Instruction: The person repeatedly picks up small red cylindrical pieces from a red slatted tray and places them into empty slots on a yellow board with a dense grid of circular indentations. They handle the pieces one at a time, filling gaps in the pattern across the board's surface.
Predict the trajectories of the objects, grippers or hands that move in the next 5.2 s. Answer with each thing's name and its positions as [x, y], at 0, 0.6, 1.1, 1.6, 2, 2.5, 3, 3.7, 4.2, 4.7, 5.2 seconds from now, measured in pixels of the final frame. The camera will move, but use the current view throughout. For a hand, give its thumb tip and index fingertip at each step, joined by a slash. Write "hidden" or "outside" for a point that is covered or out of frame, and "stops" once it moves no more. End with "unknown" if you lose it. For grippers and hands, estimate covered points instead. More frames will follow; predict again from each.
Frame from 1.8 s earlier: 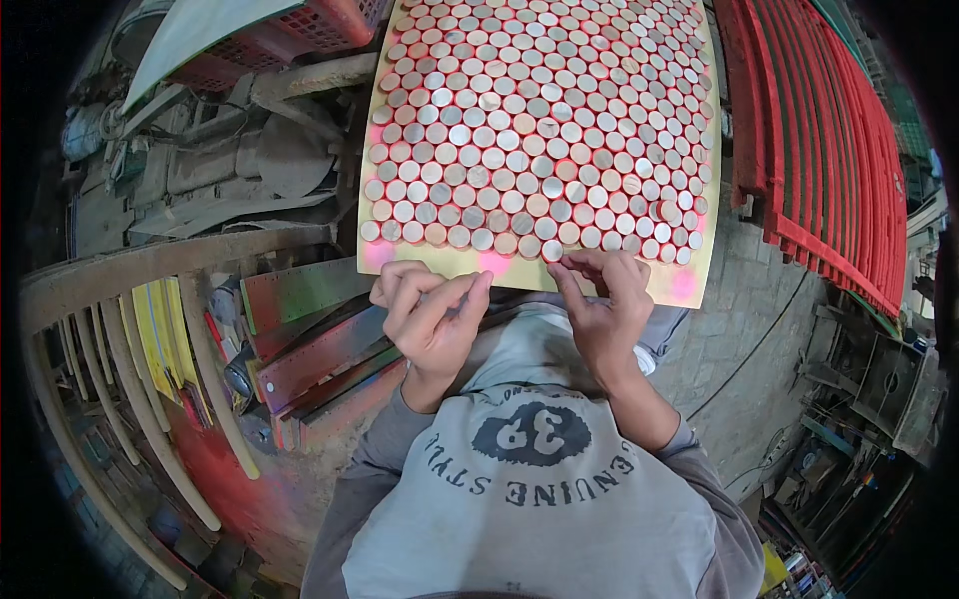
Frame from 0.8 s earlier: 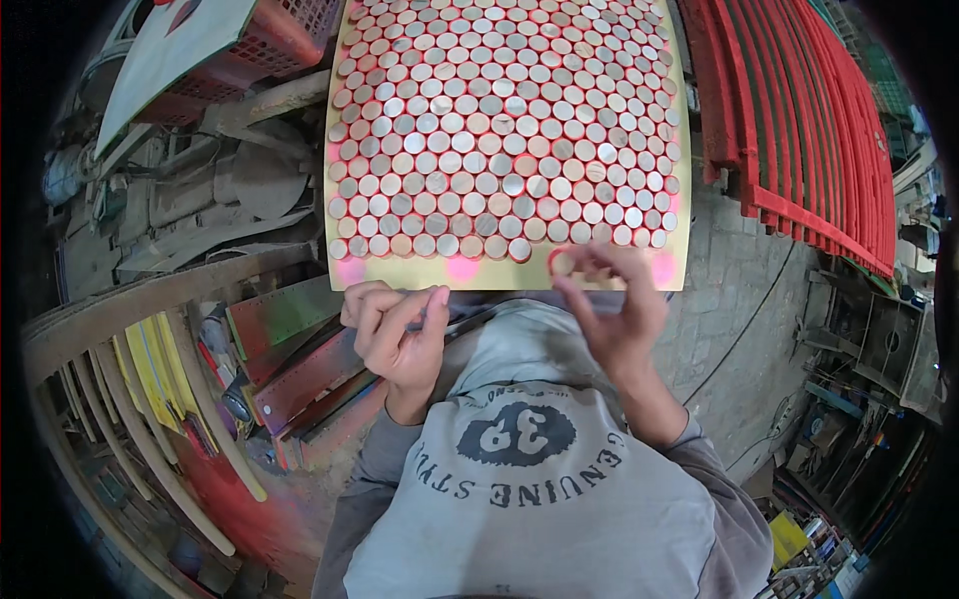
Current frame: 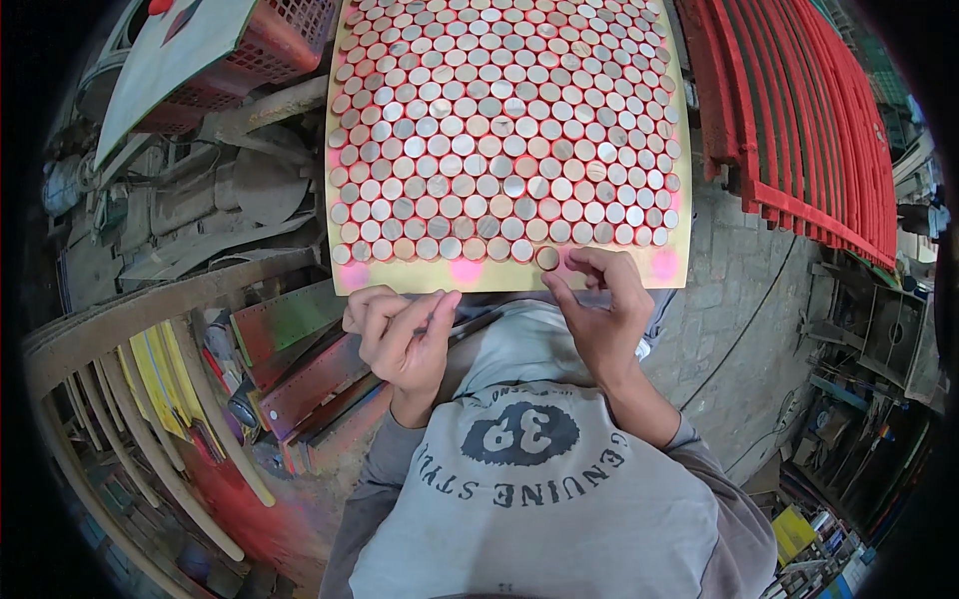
stack of red wooden discs: hidden hidden hidden hidden hidden hidden hidden hidden [872, 217] [686, 286] [584, 317]
left hand: [456, 295]/[440, 297] [455, 294]/[439, 294] [415, 311]/[419, 304] [430, 299]/[440, 294] [397, 286]/[410, 286] [393, 294]/[409, 292] [359, 305]/[378, 300] [384, 294]/[399, 293] [407, 313]/[415, 298] [693, 363]/[664, 241] [603, 333]/[589, 269]
right hand: [553, 276]/[576, 252] [553, 268]/[571, 248] [754, 226]/[778, 217] [835, 126]/[851, 137] [836, 164]/[849, 184] [838, 170]/[847, 190] [848, 171]/[849, 191] [838, 173]/[846, 181] [887, 197]/[867, 199] [740, 243]/[684, 230] [639, 304]/[592, 276]

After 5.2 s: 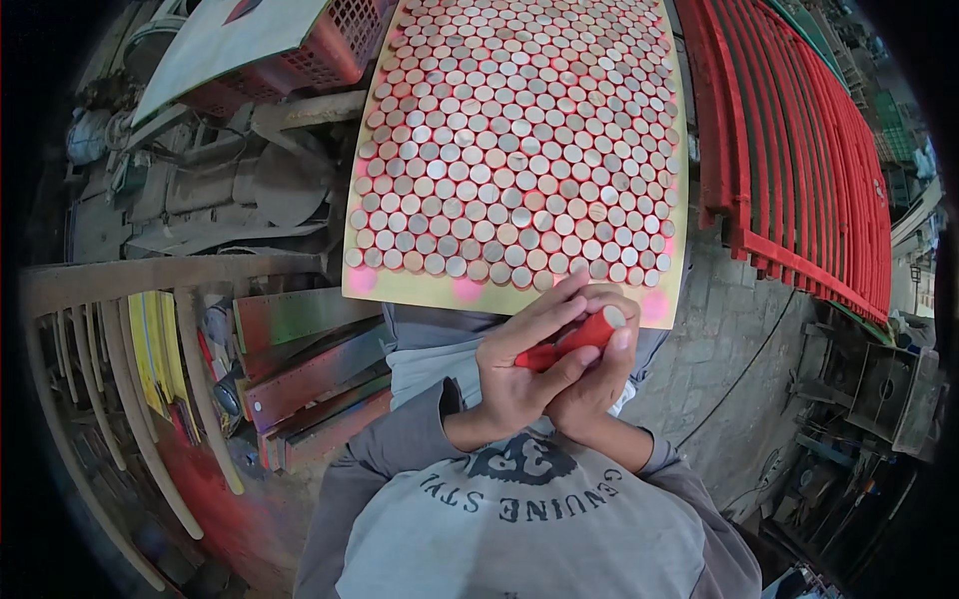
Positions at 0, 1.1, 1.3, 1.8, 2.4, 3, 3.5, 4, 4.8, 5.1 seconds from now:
stack of red wooden discs: [572, 340] [570, 316] [571, 318] [521, 328] [505, 382] [504, 391] [509, 390] [515, 383] [533, 387] [535, 390]
small red-sided wooden disc: hidden hidden hidden [582, 293] [583, 301] [563, 288] stops
left hand: [590, 357]/[581, 296] [589, 341]/[579, 290] [589, 345]/[576, 291] [529, 341]/[534, 294] [486, 372]/[524, 355] [486, 383]/[523, 368] [498, 387]/[529, 366] [509, 377]/[535, 360] [537, 391]/[561, 358] [543, 393]/[556, 372]
right hand: [625, 331]/[583, 304] [635, 315]/[589, 270] [631, 324]/[589, 276] [595, 312]/[561, 274] [572, 323]/[589, 300] [556, 306]/[583, 308] [562, 304]/[591, 324] [568, 370]/[578, 342] [592, 317]/[609, 305] [588, 311]/[606, 304]

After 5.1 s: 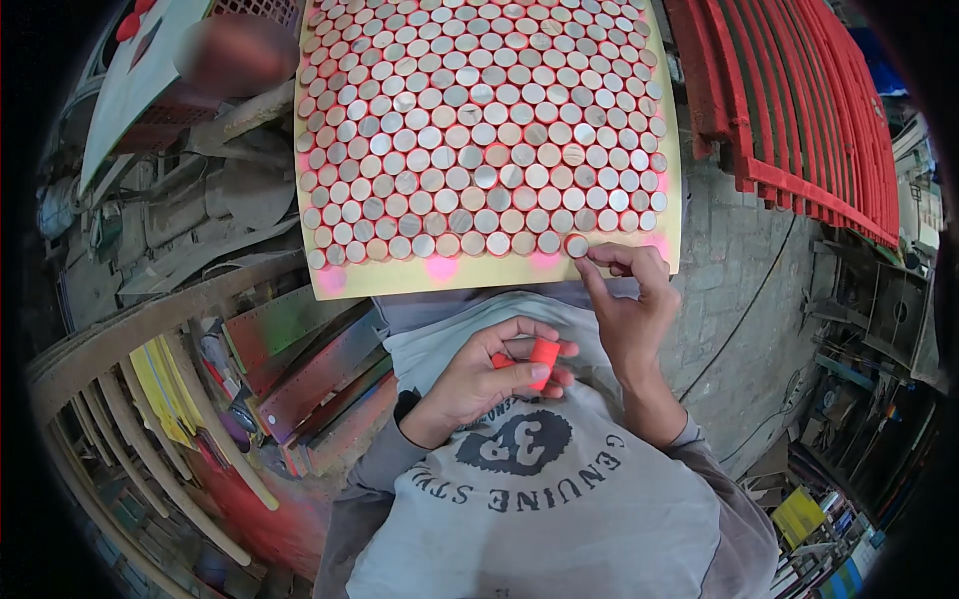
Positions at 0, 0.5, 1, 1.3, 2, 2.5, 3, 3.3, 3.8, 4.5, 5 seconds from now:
stack of red wooden discs: [535, 361] [536, 358] [523, 354] [523, 355] [523, 354] [526, 353] [523, 334] [521, 347] [525, 348] [537, 348] [541, 348]
small red-sided wooden disc: hidden hidden [578, 330] [599, 261] [597, 241] stops
small red-sided wooden disc: hidden hidden hidden hidden hidden hidden [606, 315] [617, 253] [615, 240] stops
left hand: [543, 365]/[556, 337] [544, 362]/[560, 333] [547, 363]/[551, 342] [546, 364]/[554, 340] [543, 369]/[555, 336] [547, 361]/[561, 335] [543, 346]/[548, 327] [540, 360]/[549, 336] [546, 364]/[556, 335] [556, 360]/[566, 346] [557, 354]/[572, 347]
right hand: [582, 265]/[600, 256] [575, 300]/[588, 271] [580, 343]/[581, 315] [595, 277]/[612, 256] [588, 259]/[615, 246] [570, 371]/[569, 333] [597, 332]/[609, 304] [614, 274]/[648, 250] [612, 260]/[637, 246] [576, 374]/[569, 340] [580, 374]/[571, 340]

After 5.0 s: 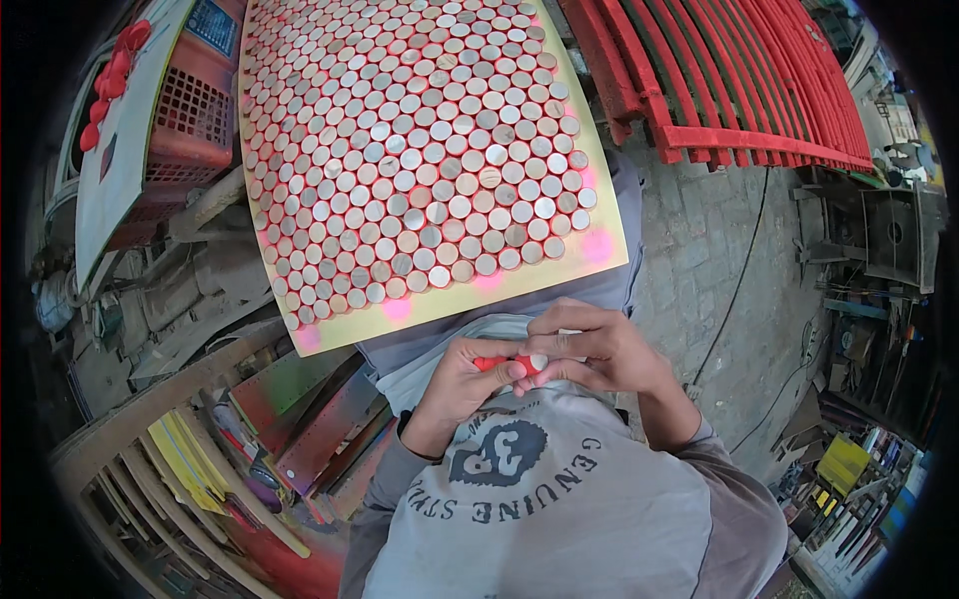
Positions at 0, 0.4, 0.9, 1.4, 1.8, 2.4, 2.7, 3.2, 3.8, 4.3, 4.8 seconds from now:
stack of red wooden discs: [508, 364] [505, 379] [509, 374] [515, 375] [512, 366] [510, 354] [528, 350] [531, 350] hidden hidden hidden
small red-sided wooden disc: hidden [540, 377] [587, 248] [572, 242] [573, 242] [573, 242] [573, 242] [573, 242] [573, 242] [573, 242] hidden
small red-sided wooden disc: hidden hidden hidden hidden hidden hidden hidden hidden [411, 324] [325, 379] [337, 367]
small red-sided wooden disc: hidden hidden hidden hidden hidden hidden hidden hidden hidden [347, 388] [353, 362]
left hand: [524, 366]/[540, 357] [529, 385]/[536, 386] [537, 389]/[542, 361] [544, 393]/[549, 361] [537, 377]/[546, 354] [543, 350]/[562, 332] [545, 363]/[566, 332] [551, 352]/[563, 306] [373, 371]/[388, 358] [366, 386]/[349, 339] [360, 397]/[334, 337]
right hand: [548, 381]/[527, 351] [557, 394]/[539, 370] [584, 266]/[604, 237] [566, 258]/[593, 247] [566, 314]/[587, 279] [604, 266]/[609, 229] [595, 256]/[613, 218] [589, 289]/[603, 249] [427, 341]/[410, 317] [369, 396]/[332, 380] [369, 374]/[340, 351]

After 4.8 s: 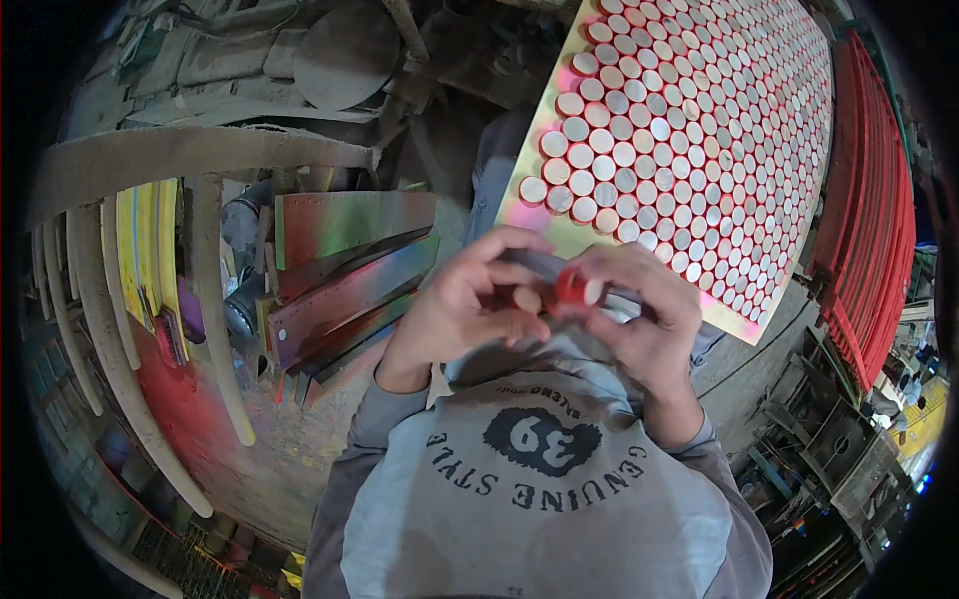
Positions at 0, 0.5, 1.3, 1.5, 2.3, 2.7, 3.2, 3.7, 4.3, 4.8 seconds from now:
small red-sided wooden disc: [527, 299] [524, 235] [538, 221] stops
small red-sided wooden disc: [569, 285] [567, 239] [563, 234] [562, 231] stops
small red-sided wooden disc: [589, 292] [581, 258] [588, 257] [588, 254] [593, 255] [588, 243] stops
left hand: [537, 324]/[549, 240] [534, 250]/[516, 219] [530, 241]/[479, 178] [539, 232]/[469, 162] [551, 243]/[473, 153] [550, 237]/[475, 148] [550, 235]/[477, 149] [541, 234]/[479, 149] [538, 233]/[466, 143] [521, 236]/[456, 143]
right hand: [575, 308]/[583, 270] [573, 273]/[591, 245] [568, 267]/[594, 246] [571, 261]/[595, 242] [572, 275]/[607, 242] [583, 272]/[610, 256] [582, 264]/[598, 247] [585, 265]/[603, 251] [725, 279]/[739, 280] [754, 298]/[758, 301]

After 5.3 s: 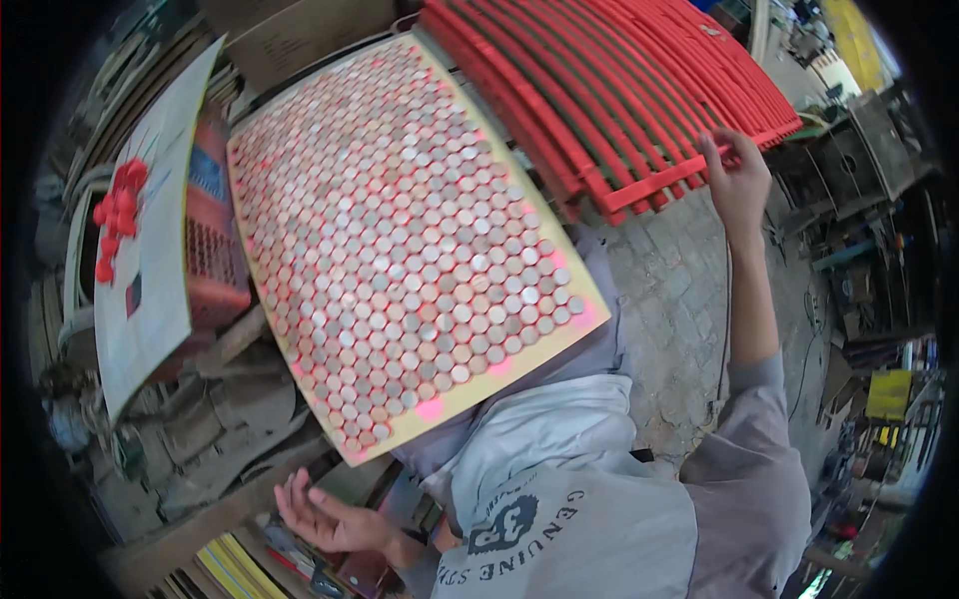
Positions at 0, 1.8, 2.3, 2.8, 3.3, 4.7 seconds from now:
stack of red wooden discs: hidden [490, 427] [451, 472] [406, 484] [407, 487] [417, 492]
small red-sided wooden disc: hidden hidden hidden [420, 430] [406, 415] [403, 417]
left hand: [308, 487]/[278, 483] [496, 451]/[455, 389] [460, 466]/[466, 442] [410, 477]/[426, 463] [411, 483]/[423, 467] [418, 496]/[432, 481]
right hand: [702, 138]/[716, 133] [497, 422]/[473, 400] [473, 467]/[440, 452] [439, 445]/[421, 427] [428, 425]/[431, 420] [444, 422]/[418, 409]

